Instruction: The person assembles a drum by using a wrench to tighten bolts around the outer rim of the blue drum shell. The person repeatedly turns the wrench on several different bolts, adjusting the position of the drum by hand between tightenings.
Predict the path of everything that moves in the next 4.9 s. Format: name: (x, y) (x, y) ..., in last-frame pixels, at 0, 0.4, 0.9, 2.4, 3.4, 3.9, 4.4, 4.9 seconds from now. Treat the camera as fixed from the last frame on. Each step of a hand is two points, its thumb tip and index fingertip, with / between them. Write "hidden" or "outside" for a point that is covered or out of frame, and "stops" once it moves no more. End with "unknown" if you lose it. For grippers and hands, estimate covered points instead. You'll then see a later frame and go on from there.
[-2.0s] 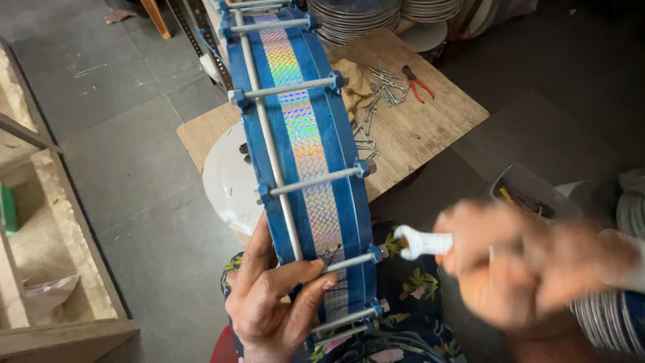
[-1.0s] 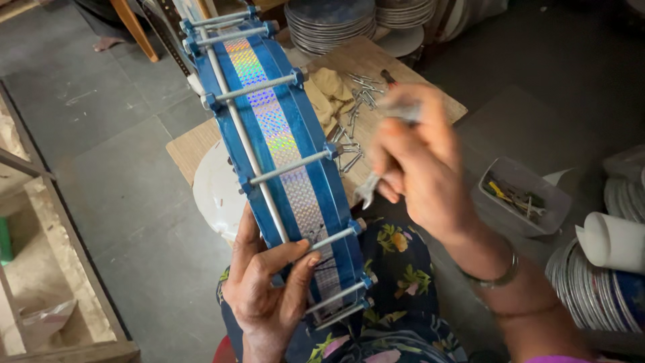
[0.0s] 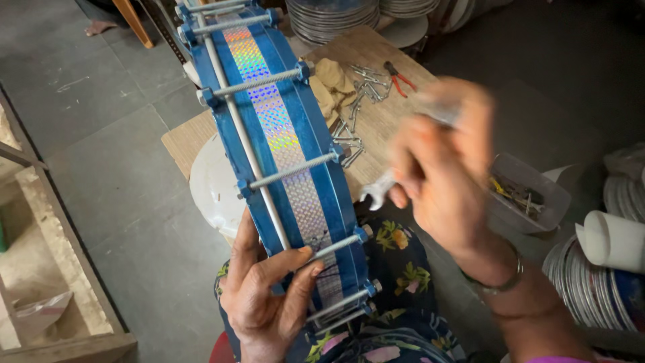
blue drum with holographic stripe: (290, 163) (299, 163) (303, 168) (294, 158) (298, 160) (297, 156) (296, 176) (297, 165)
silver open-ended wrench: (395, 173) (417, 286) (407, 198) (407, 73) (387, 64) (398, 193) (371, 92) (391, 191)
left hand: (322, 261)/(298, 253) (328, 272)/(281, 245) (334, 277)/(261, 217) (296, 224)/(232, 176) (300, 227)/(238, 173) (302, 232)/(244, 178) (294, 228)/(228, 177) (295, 234)/(235, 183)
right hand: (428, 130)/(427, 102) (444, 317)/(420, 300) (438, 157)/(431, 145) (445, 8)/outside outside (391, 217)/(422, 232) (371, 15)/(359, 9) (411, 240)/(410, 236)

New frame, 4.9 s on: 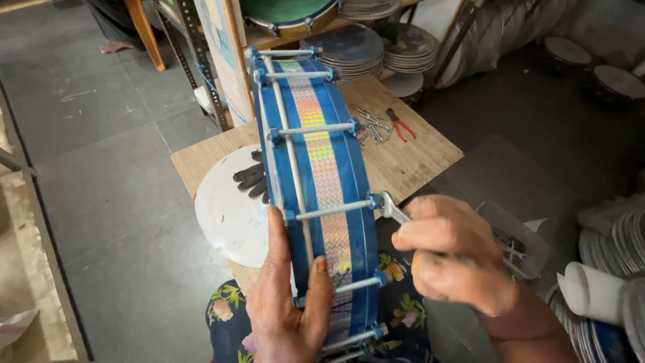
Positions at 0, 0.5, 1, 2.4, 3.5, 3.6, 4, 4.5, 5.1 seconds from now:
blue drum with holographic stripe: (322, 197) (321, 190) (326, 195) (320, 200) (318, 206) (320, 205) (320, 208) (328, 208) (303, 248)
silver open-ended wrench: (408, 223) (376, 154) (428, 213) (396, 209) (401, 216) (401, 208) (390, 174) (450, 167) hidden
left hand: (315, 259)/(269, 209) (315, 262)/(268, 215) (313, 266)/(269, 217) (308, 254)/(262, 206) (305, 262)/(256, 213) (307, 264)/(260, 218) (307, 258)/(263, 209) (325, 302)/(270, 254) (347, 303)/(345, 269)
right hand: (425, 266)/(425, 261) (366, 155)/(362, 144) (481, 235)/(511, 223) (405, 223)/(417, 229) (412, 240)/(418, 234) (422, 222)/(433, 218) (410, 128)/(406, 114) (464, 106)/(440, 84) (287, 159)/(265, 141)

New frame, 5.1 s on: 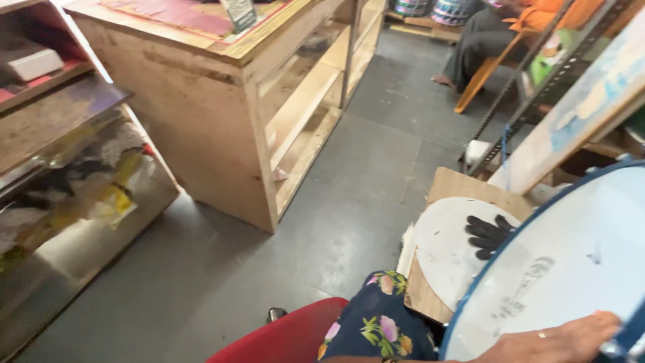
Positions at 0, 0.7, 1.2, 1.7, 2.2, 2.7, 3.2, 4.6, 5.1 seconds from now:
blue drum with holographic stripe: (559, 277) (499, 243) (500, 252) (502, 261) (588, 261) outside outside (639, 230) (644, 224)
left hand: (570, 354)/(598, 327) (534, 322)/(558, 293) unknown
right hand: (633, 199)/(617, 174) (477, 225)/(473, 211) (447, 237)/(446, 226) (477, 238)/(477, 233) outside outside outside outside outside

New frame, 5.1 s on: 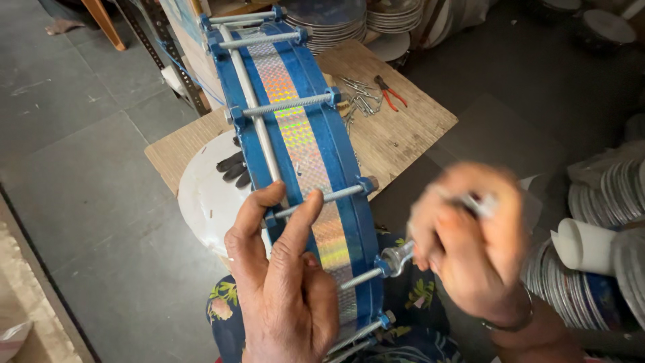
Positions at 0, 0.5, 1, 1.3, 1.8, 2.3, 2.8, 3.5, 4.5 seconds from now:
blue drum with holographic stripe: (307, 179) (302, 187) (303, 172) (301, 188) (301, 184) (302, 190) (300, 187) (296, 177) (295, 198)
silver open-ended wrench: (418, 245) (461, 265) (419, 241) (370, 218) (374, 218) (390, 210) (447, 323) (413, 299) (436, 314)
left hand: (297, 272)/(314, 202) (287, 271)/(294, 204) (289, 274)/(306, 206) (289, 275)/(299, 207) (286, 279)/(301, 209) (285, 274)/(296, 210) (282, 283)/(296, 214) (287, 280)/(301, 210) (286, 288)/(297, 221)
right hand: (453, 216)/(448, 190) (520, 270)/(498, 260) (441, 207)/(440, 184) (361, 169)/(341, 167) (369, 162)/(342, 162) (396, 158)/(382, 156) (434, 323)/(454, 323) (407, 314)/(429, 308) (480, 349)/(457, 336)

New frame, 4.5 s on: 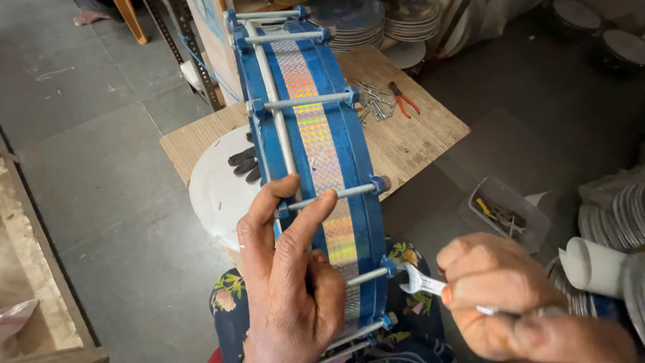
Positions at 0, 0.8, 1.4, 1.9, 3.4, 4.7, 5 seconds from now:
blue drum with holographic stripe: (321, 176) (324, 181) (319, 172) (317, 160) (317, 163) (328, 176) (328, 179)
silver open-ended wrench: (453, 294) (379, 191) (435, 288) (425, 281) (432, 255) (438, 189) (447, 196)
left hand: (306, 265)/(324, 197) (306, 260)/(317, 195) (304, 263)/(318, 198) (303, 261)/(325, 195) (305, 261)/(321, 194) (321, 235)/(258, 174) (324, 253)/(263, 190)
right hand: (497, 327)/(474, 316) (383, 148)/(368, 136) (433, 307)/(440, 300) (418, 301)/(436, 297) (441, 260)/(461, 254) (449, 216)/(478, 220) (461, 219)/(489, 216)

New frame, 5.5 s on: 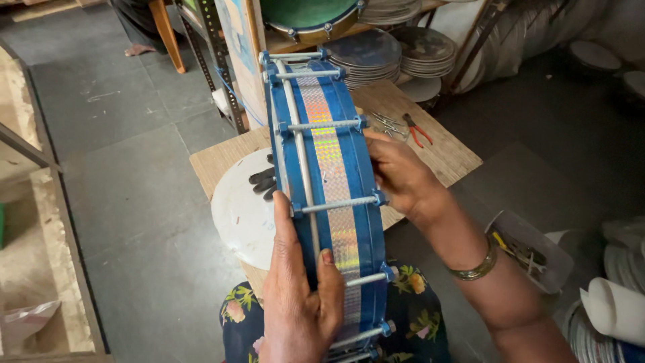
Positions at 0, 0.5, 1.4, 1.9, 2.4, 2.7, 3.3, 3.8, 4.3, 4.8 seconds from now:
silver open-ended wrench: (428, 221) (432, 225) (405, 150) (395, 194) (388, 226) (405, 244) (372, 157) (390, 235) (412, 147) hidden
right hand: (351, 134)/(339, 139) (435, 241)/(489, 246) (423, 106)/(409, 107) (374, 170)/(344, 179) (389, 254)/(389, 223) (409, 300)/(408, 289) (347, 94)/(348, 87) (398, 275)/(410, 248) (436, 60)/(442, 49) (372, 232)/(362, 215)

